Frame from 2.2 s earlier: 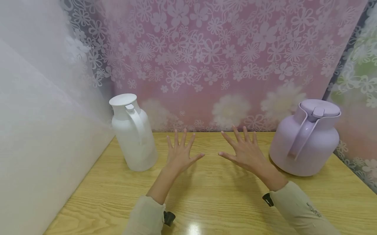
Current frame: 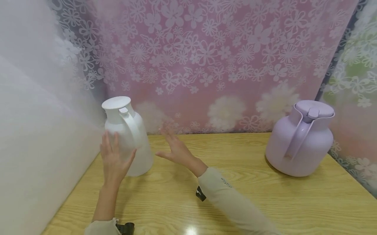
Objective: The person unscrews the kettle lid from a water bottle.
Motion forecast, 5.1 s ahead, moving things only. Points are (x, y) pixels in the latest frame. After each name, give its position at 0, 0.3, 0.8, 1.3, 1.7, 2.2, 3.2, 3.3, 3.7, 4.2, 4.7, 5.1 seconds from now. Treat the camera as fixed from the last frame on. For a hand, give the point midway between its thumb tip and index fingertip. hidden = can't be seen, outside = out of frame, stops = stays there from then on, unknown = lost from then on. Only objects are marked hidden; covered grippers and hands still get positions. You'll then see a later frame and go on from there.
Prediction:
white thermos jug: (130, 140) (130, 140) (127, 139) (127, 138) (125, 138) (131, 139) (158, 143) (160, 143) (171, 149) (180, 152) (187, 154) (188, 154)
white screw lid with lever: (116, 103) (116, 103) (116, 103) (116, 103) (117, 103) (122, 103) (146, 103) (147, 103) (156, 107) (167, 110) (176, 112) (176, 113)
left hand: (130, 142) (127, 142) (126, 145) (129, 146) (130, 146) (134, 147) (153, 151) (154, 151) (161, 155) (169, 158) (174, 159) (175, 160)
right hand: (162, 141) (152, 141) (148, 139) (148, 140) (148, 141) (154, 142) (174, 150) (176, 151) (183, 155) (192, 160) (197, 165) (197, 165)

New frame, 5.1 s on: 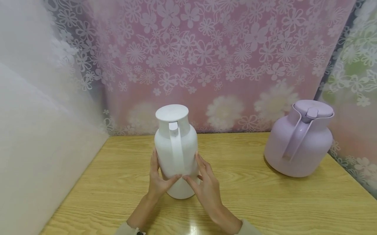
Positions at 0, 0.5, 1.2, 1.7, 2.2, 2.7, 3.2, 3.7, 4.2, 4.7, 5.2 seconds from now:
left hand: (171, 160) (171, 162) (171, 163) (170, 163) (151, 151) (174, 124) (180, 125) (181, 125) (183, 125) (186, 125) (192, 123)
right hand: (194, 166) (194, 167) (202, 161) (179, 156) (176, 161) stops

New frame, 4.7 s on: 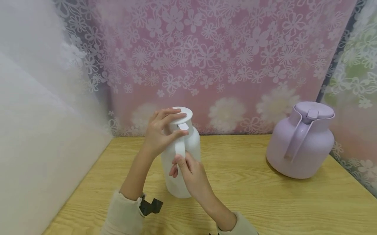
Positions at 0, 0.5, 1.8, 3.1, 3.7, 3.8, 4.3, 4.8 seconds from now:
left hand: (189, 124) (195, 122) (184, 119) (193, 117) (188, 118) (184, 118) (180, 121) (187, 121)

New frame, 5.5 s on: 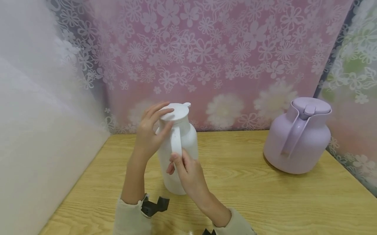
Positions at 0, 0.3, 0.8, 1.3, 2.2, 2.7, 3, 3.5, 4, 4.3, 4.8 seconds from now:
left hand: (177, 117) (174, 120) (179, 120) (186, 118) (174, 121) (183, 120) (187, 118) (171, 118) (175, 120) (182, 119) (174, 114)

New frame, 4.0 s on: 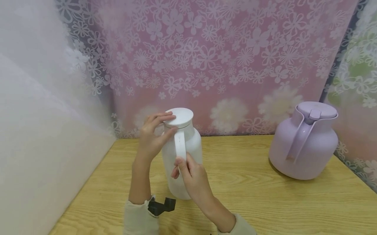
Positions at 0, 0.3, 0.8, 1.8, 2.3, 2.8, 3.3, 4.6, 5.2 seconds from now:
white screw lid with lever: (178, 117) (178, 117) (178, 118) (178, 117) (178, 117) (178, 117) (177, 117) (151, 109) (140, 127)
left hand: (179, 124) (185, 123) (178, 118) (178, 123) (187, 122) (182, 115) (181, 115) (154, 106) (140, 124)

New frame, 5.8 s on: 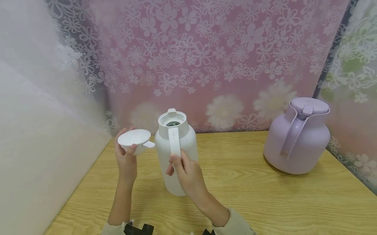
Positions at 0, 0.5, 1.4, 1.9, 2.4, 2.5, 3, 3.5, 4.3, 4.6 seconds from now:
white screw lid with lever: (135, 140) (131, 150) (129, 154) (128, 154) (131, 154) (133, 156) (144, 166) (149, 172) stops
left hand: (136, 136) (129, 142) (129, 148) (129, 148) (139, 149) (142, 151) (152, 163) (157, 169) stops

